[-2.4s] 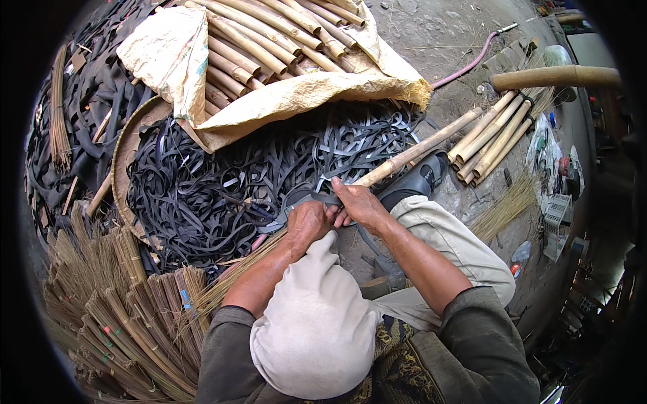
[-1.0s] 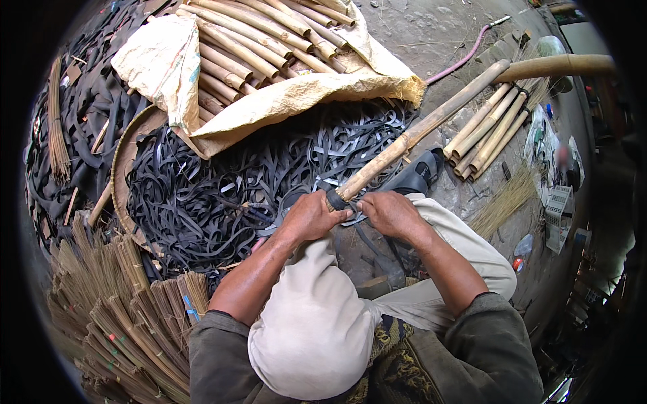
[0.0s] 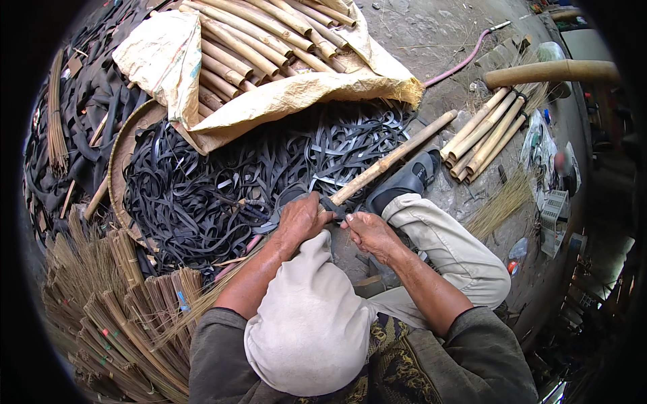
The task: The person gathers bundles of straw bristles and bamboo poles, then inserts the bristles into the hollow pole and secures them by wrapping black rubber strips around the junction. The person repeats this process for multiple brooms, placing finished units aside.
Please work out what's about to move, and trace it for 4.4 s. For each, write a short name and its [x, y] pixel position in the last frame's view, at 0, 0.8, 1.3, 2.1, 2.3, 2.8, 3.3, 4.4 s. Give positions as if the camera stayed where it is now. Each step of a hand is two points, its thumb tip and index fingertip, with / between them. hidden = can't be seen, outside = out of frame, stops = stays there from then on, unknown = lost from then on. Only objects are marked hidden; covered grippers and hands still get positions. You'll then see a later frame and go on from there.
bamboo-handled straw broom: [372, 174] [372, 170] [369, 169] [375, 174] [384, 168] [382, 171] [380, 169] [382, 160]
left hand: [330, 218]/[313, 202] [334, 212]/[317, 211] [328, 204]/[315, 207] [342, 206]/[338, 212] [338, 213]/[332, 210] [341, 213]/[335, 212] [339, 209]/[332, 217] [342, 194]/[334, 203]
right hand: [349, 215]/[344, 227] [347, 206]/[348, 220] [384, 253]/[394, 269] [355, 208]/[351, 213] [350, 191]/[349, 178] [342, 205]/[348, 204] [343, 216]/[351, 217] [383, 201]/[385, 203]

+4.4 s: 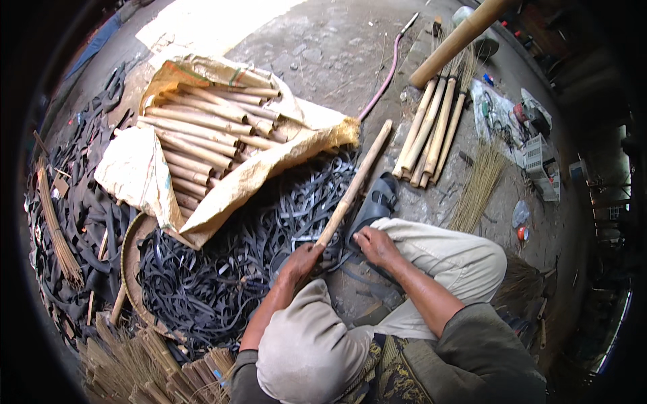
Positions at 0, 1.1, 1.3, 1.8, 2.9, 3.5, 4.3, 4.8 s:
bamboo-handled straw broom: [345, 202] [296, 33] [499, 87] [482, 119] [450, 124] stops
black rubber strip: hidden hidden [547, 43] [506, 85] [462, 87] stops
right hand: [357, 237]/[361, 238] [372, 195]/[380, 195] [396, 187]/[397, 189] [439, 168]/[439, 178] [467, 239]/[465, 243] [440, 245]/[453, 246] [447, 243]/[455, 247] [444, 248]/[451, 248]

